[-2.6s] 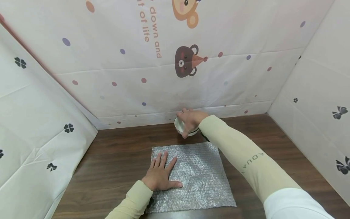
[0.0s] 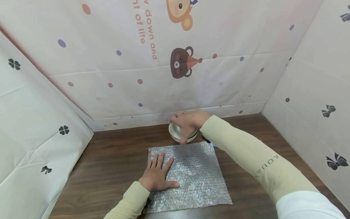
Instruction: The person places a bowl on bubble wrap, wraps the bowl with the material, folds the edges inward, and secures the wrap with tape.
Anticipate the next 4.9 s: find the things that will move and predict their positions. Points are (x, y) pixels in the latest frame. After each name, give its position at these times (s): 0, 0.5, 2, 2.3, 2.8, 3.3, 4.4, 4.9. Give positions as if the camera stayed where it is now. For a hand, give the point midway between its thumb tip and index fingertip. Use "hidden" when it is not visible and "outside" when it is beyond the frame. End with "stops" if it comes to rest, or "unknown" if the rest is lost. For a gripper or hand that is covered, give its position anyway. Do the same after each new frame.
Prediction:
white ceramic bowl: (183, 131) (185, 132) (190, 141) (190, 142) (191, 145) (191, 146) (190, 153) (189, 155)
right hand: (175, 133) (176, 134) (182, 145) (182, 146) (182, 148) (183, 150) (183, 157) (182, 159)

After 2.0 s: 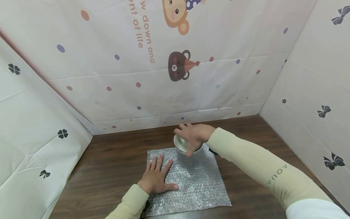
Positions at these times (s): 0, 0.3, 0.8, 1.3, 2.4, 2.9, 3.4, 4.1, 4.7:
white ceramic bowl: (188, 142) (189, 144) (189, 146) (189, 148) (188, 155) (188, 157) (187, 160) (187, 162) (186, 164)
right hand: (180, 147) (181, 148) (181, 150) (181, 152) (181, 159) (181, 161) (180, 163) (180, 166) (180, 169)

